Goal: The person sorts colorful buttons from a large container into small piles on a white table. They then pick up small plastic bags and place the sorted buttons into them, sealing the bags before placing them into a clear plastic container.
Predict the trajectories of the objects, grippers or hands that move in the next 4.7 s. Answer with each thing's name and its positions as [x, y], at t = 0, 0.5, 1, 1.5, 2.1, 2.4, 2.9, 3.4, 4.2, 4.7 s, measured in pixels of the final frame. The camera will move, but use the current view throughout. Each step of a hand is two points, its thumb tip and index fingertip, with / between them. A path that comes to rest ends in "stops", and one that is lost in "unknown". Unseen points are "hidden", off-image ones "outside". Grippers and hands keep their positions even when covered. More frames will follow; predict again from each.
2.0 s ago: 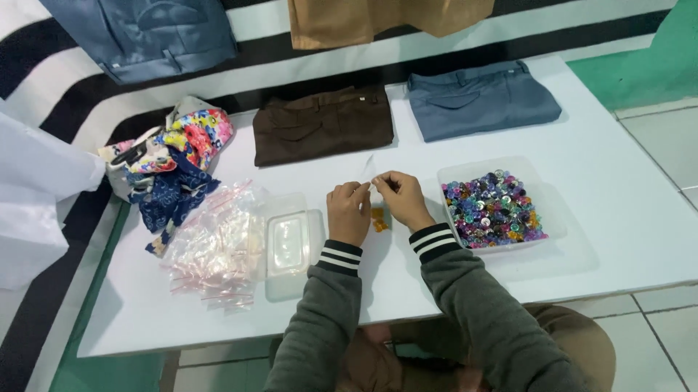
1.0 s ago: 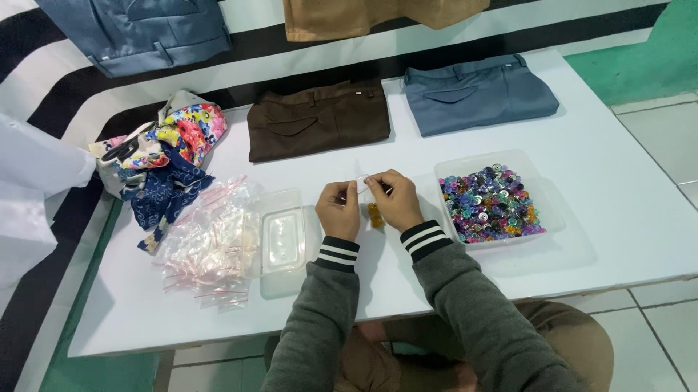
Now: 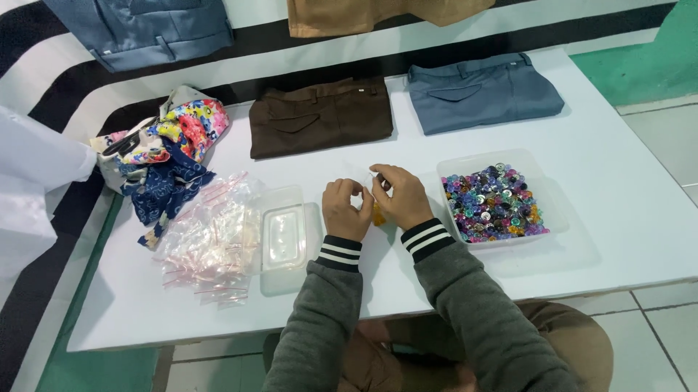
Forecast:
small clear zip bag: [361, 181] [366, 186] [358, 186] [354, 184] [356, 184] [360, 185] [347, 181] [348, 182] [357, 184] [355, 182]
left hand: [364, 190]/[362, 194] [374, 201]/[367, 169] [367, 189]/[356, 166] [363, 186]/[350, 162] [366, 187]/[350, 164] [374, 192]/[358, 166] [358, 182]/[339, 161] [360, 183]/[342, 163] [368, 188]/[352, 165] [366, 186]/[349, 164]
right hand: [376, 179]/[370, 170] [374, 178]/[368, 175] [379, 177]/[376, 175] [375, 208]/[374, 203] [375, 189]/[370, 185] [366, 173]/[363, 166] [375, 211]/[368, 192] [380, 203]/[374, 196] [369, 176]/[368, 171] [390, 215]/[373, 202]

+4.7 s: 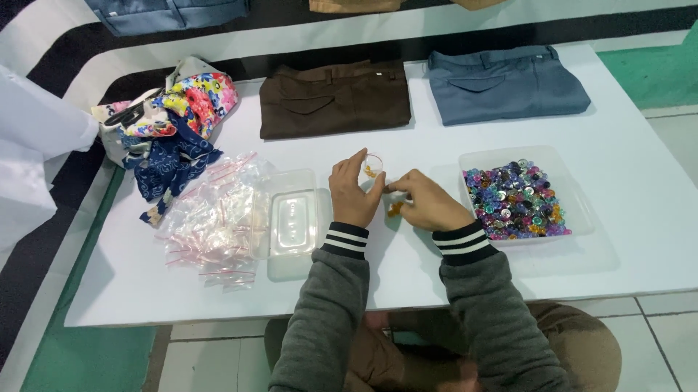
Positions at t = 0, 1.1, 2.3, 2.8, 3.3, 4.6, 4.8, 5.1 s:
small clear zip bag: [372, 169] [378, 171] [388, 176] [392, 188] [390, 187] [290, 190] [296, 196] [298, 201]
small bunch of orange buttons: [394, 208] hidden [386, 178] [392, 203] [392, 204] [299, 192] [304, 200] [303, 201]
left hand: [383, 173]/[367, 150] [388, 179]/[373, 153] [395, 186]/[386, 159] [384, 173]/[387, 172] [379, 177]/[375, 159] [271, 200]/[270, 199] [278, 200]/[278, 198] [278, 206]/[277, 200]
right hand: [407, 205]/[389, 191] [400, 164]/[400, 155] [393, 178]/[393, 162] [397, 178]/[398, 159] [398, 188]/[392, 177] [304, 186]/[303, 171] [308, 184]/[305, 171] [308, 193]/[308, 193]

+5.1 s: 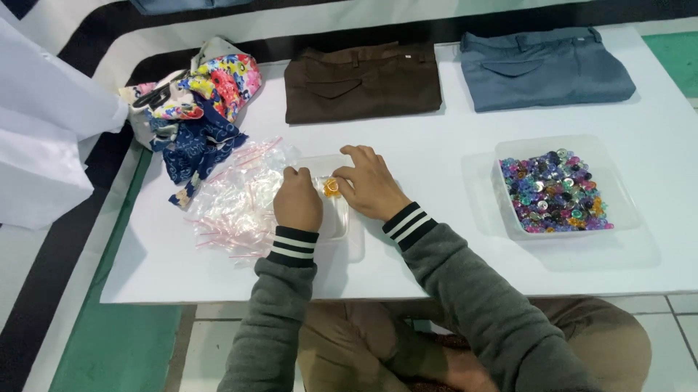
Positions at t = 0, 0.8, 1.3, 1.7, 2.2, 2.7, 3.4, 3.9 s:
left hand: [306, 192]/[305, 186] [403, 187]/[403, 169] [531, 208]/[535, 193] [527, 203]/[529, 192] [529, 195]/[531, 191] [553, 203]/[557, 184] [543, 188]/[551, 173] [552, 180]/[562, 171]
right hand: [339, 179]/[337, 179] [417, 202]/[414, 181] [605, 213]/[604, 190] [575, 201]/[569, 176] [606, 194]/[601, 178] [617, 203]/[605, 194] [592, 187]/[583, 163] [582, 194]/[568, 178]

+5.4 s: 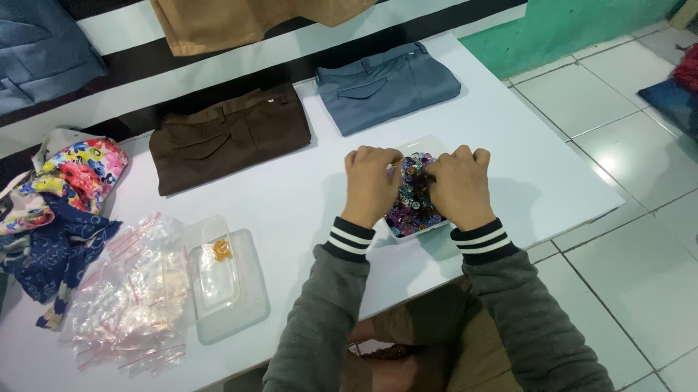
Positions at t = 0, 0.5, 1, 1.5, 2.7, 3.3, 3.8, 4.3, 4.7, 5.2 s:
orange button: hidden [350, 167] [305, 205] [293, 216] [301, 209] stops
orange button: hidden hidden [366, 195] [312, 206] stops
left hand: [397, 169]/[401, 159] [348, 173]/[351, 162] [307, 209]/[307, 201] [299, 214]/[300, 207] [313, 233]/[304, 216] [344, 252]/[346, 245] [395, 200]/[396, 192] [403, 178]/[406, 168] [399, 175]/[401, 168] [396, 189]/[396, 185]
right hand: [436, 180]/[429, 178] [430, 181]/[427, 174] [365, 196]/[360, 194] [313, 209]/[309, 191] [337, 268]/[331, 257] [422, 205]/[418, 201] [416, 183]/[410, 169] [410, 171]/[406, 170] [413, 164]/[404, 173] [425, 172]/[415, 136]

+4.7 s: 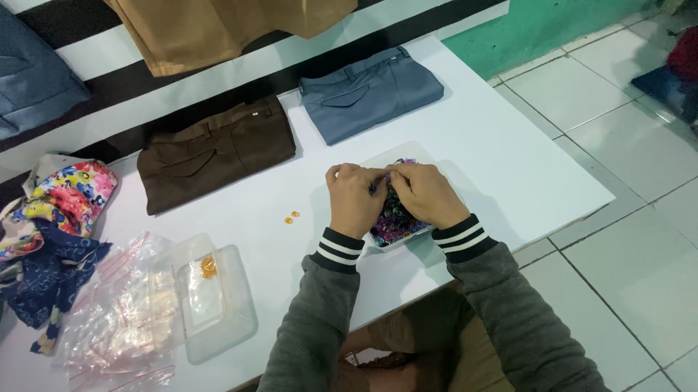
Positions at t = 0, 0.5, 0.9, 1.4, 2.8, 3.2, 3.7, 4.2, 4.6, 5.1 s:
orange button: hidden hidden hidden hidden hidden hidden hidden hidden [376, 189] [307, 209]
left hand: [382, 182]/[385, 174] [381, 196]/[381, 192] [373, 199]/[372, 195] [373, 197]/[373, 193] [371, 188]/[370, 184] [382, 195]/[382, 189] [377, 198]/[377, 188] [376, 196]/[377, 188] [378, 196]/[380, 186] [307, 213]/[304, 207]
right hand: [394, 170]/[386, 180] [406, 178]/[394, 142] [398, 189]/[381, 161] [403, 180]/[387, 159] [375, 216]/[383, 197] [394, 159]/[399, 189] [379, 202]/[387, 197] [380, 208]/[387, 199] [377, 198]/[385, 192] [375, 191]/[384, 186]

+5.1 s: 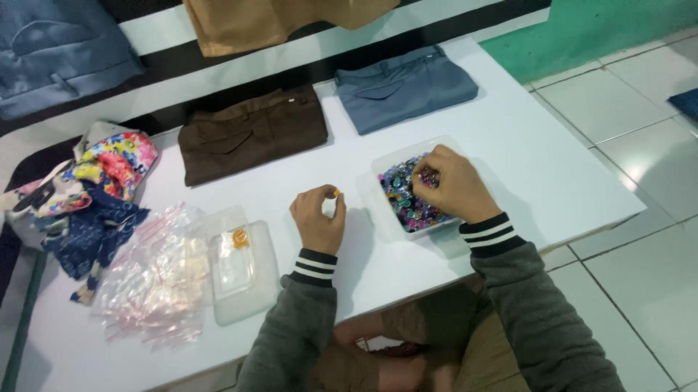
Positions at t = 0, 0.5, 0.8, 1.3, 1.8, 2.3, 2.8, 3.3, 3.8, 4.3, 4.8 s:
orange button: [337, 194] [318, 209] stops
orange button: [417, 176] [324, 207] stops
left hand: [338, 197]/[336, 191] [322, 215]/[317, 209] [319, 211]/[315, 207] [311, 216]/[299, 200] [323, 221]/[305, 206] [360, 272]/[323, 252] [425, 240]/[424, 221] [443, 191]/[441, 191] [446, 169]/[448, 170] [427, 190]/[429, 181] [425, 196]/[428, 188]
right hand: [408, 179]/[417, 176] [322, 215]/[325, 212] [324, 211]/[325, 207] [328, 210]/[327, 194] [334, 216]/[328, 198] [365, 271]/[362, 242] [471, 214]/[466, 199] [476, 184]/[469, 180] [459, 177]/[454, 171] [461, 196]/[460, 190] [449, 186]/[440, 174]

